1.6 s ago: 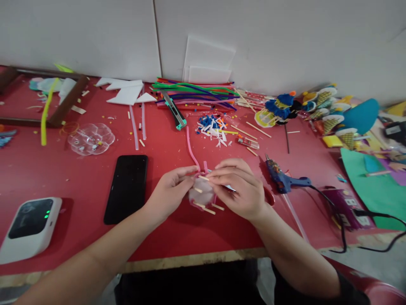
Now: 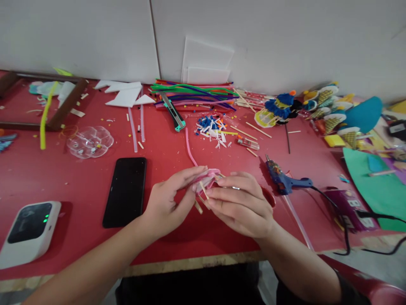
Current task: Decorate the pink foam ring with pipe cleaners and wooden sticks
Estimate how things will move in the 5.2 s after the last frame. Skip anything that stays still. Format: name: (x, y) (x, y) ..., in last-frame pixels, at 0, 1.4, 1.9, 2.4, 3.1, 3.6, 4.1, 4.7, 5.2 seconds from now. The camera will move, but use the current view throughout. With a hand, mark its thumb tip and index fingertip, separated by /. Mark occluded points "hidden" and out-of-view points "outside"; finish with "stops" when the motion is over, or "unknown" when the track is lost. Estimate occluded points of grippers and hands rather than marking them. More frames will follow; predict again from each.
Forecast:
pink foam ring with wooden sticks: (207, 183) (206, 187) (207, 212) (205, 222) (208, 216) (204, 181) (197, 163) (193, 165) (193, 167)
left hand: (196, 188)/(204, 169) (198, 181)/(201, 170) (207, 196)/(208, 185) (213, 215)/(205, 196) (209, 204)/(205, 190) (180, 154)/(196, 168) (207, 189)/(187, 151) (206, 189)/(184, 147) (206, 187)/(186, 151)
right hand: (212, 201)/(209, 208) (226, 198)/(220, 190) (212, 194)/(214, 190) (208, 203)/(210, 199) (210, 190)/(210, 189) (226, 165)/(228, 166) (218, 181)/(221, 180) (215, 192)/(214, 189) (219, 187)/(222, 184)

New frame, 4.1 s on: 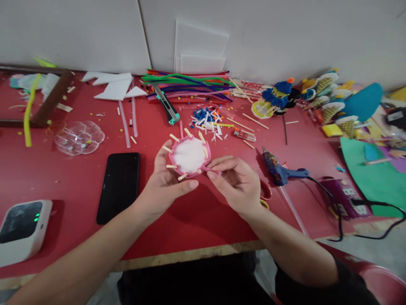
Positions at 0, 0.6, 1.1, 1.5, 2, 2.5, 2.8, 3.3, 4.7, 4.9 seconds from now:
pink foam ring with wooden sticks: (190, 157) (185, 159) (185, 161) (189, 163) (193, 167) (193, 169) (192, 167) (194, 168) (162, 149) (164, 150)
scissors with red and yellow handles: (237, 186) (237, 186) (237, 186) (237, 186) (237, 186) (237, 186) (237, 186) (237, 186) (215, 172) (216, 172)
left hand: (200, 183)/(180, 145) (199, 183)/(176, 141) (198, 181)/(178, 145) (197, 178)/(187, 158) (195, 174)/(192, 166) (199, 191)/(192, 155) (199, 191)/(190, 154) (200, 188)/(191, 157) (155, 146)/(155, 156) (161, 149)/(157, 158)
right hand: (211, 175)/(214, 173) (208, 186)/(207, 182) (212, 181)/(214, 177) (207, 189)/(207, 193) (200, 189)/(200, 197) (203, 189)/(206, 179) (211, 183)/(203, 182) (211, 182)/(203, 183) (216, 178)/(228, 171) (216, 180)/(229, 173)

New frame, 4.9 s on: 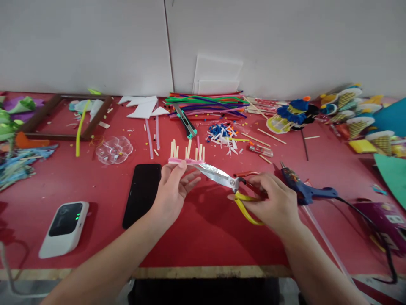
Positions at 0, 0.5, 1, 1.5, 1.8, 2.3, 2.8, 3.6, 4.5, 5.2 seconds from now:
pink foam ring with wooden sticks: (187, 161) (188, 162) (191, 165) (191, 163) (188, 163) (164, 153) (171, 154) (173, 171) (178, 154) (194, 167)
scissors with red and yellow handles: (235, 185) (235, 183) (236, 186) (237, 189) (238, 190) (252, 188) (271, 206) stops
small thin wooden stick: hidden hidden hidden hidden hidden hidden hidden hidden (192, 162) (200, 182)
left hand: (185, 160)/(179, 168) (188, 162)/(183, 168) (188, 164)/(186, 169) (189, 163)/(183, 169) (184, 161)/(180, 168) (153, 152)/(159, 159) (154, 150)/(171, 152) (145, 168)/(182, 148) (176, 162)/(166, 143) (198, 188)/(187, 150)
right hand: (234, 192)/(248, 187) (236, 191)/(248, 187) (241, 191)/(251, 192) (241, 192)/(254, 202) (239, 192)/(254, 201) (251, 193)/(258, 190) (213, 154)/(215, 148) (205, 141)/(208, 133) (189, 165)/(186, 164) (202, 187)/(195, 187)

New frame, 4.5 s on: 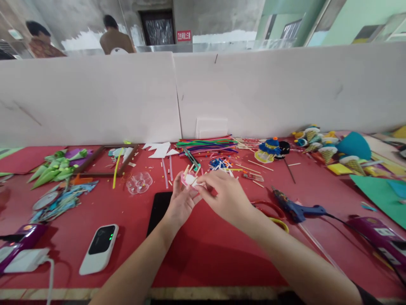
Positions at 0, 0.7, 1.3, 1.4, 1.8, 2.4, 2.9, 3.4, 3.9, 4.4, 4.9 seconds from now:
pink foam ring with wooden sticks: (191, 180) (203, 189) (202, 189) (202, 189) (203, 189) (201, 187) (202, 187) (201, 190) stops
small thin wooden stick: (201, 184) (208, 200) (207, 199) (207, 199) (210, 199) (211, 200) hidden hidden hidden hidden (208, 199)
left hand: (190, 186)/(183, 174) (207, 203)/(197, 178) (204, 201)/(195, 179) (206, 203)/(195, 180) (207, 203)/(195, 179) (207, 201)/(192, 180) (210, 204)/(188, 187) (215, 213)/(191, 177) (211, 209)/(188, 179) (211, 207)/(193, 182) (207, 203)/(197, 186)
right hand: (200, 186)/(197, 186) (210, 204)/(204, 204) (211, 206)/(204, 201) (211, 205)/(205, 201) (213, 205)/(205, 202) (213, 205)/(211, 204) (215, 198)/(212, 201) (212, 197)/(212, 204) (212, 197)/(212, 207) (212, 197)/(212, 208) (212, 202)/(205, 200)

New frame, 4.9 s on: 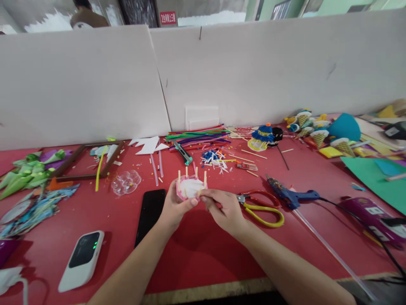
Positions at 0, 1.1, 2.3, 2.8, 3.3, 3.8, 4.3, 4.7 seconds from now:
pink foam ring with wooden sticks: (190, 189) (193, 185) (184, 184) (187, 185) (187, 185) (187, 185) (181, 181) (184, 179)
small thin wooden stick: (199, 195) hidden (196, 199) (199, 200) (200, 197) (201, 196) (206, 190) (226, 168)
left hand: (198, 200)/(187, 182) (198, 194)/(192, 182) (197, 196)/(173, 175) (198, 197)/(176, 176) (200, 195)/(178, 176) (201, 195)/(178, 175) (192, 189)/(168, 173) (179, 181)/(181, 183)
right hand: (204, 198)/(196, 197) (202, 198)/(201, 198) (199, 201)/(202, 203) (200, 200)/(205, 204) (203, 195)/(205, 200) (203, 195)/(205, 199) (210, 188)/(212, 194) (226, 169)/(228, 177)

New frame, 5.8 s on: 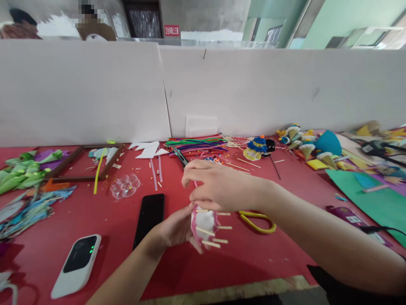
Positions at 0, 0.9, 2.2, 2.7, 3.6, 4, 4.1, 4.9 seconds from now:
pink foam ring with wooden sticks: (204, 224) (206, 221) (193, 198) (195, 198) (196, 197) (195, 198) (195, 196) (176, 182)
left hand: (195, 203)/(215, 218) (198, 209)/(214, 201) (207, 220)/(180, 192) (210, 222)/(184, 198) (211, 219)/(184, 195) (208, 217)/(181, 196) (210, 220)/(180, 194) (165, 179)/(173, 181)
right hand: (193, 202)/(199, 205) (201, 177)/(203, 182) (212, 219)/(206, 221) (214, 218)/(206, 220) (215, 218)/(206, 220) (212, 219)/(205, 220) (212, 218)/(207, 220) (241, 211)/(235, 207)

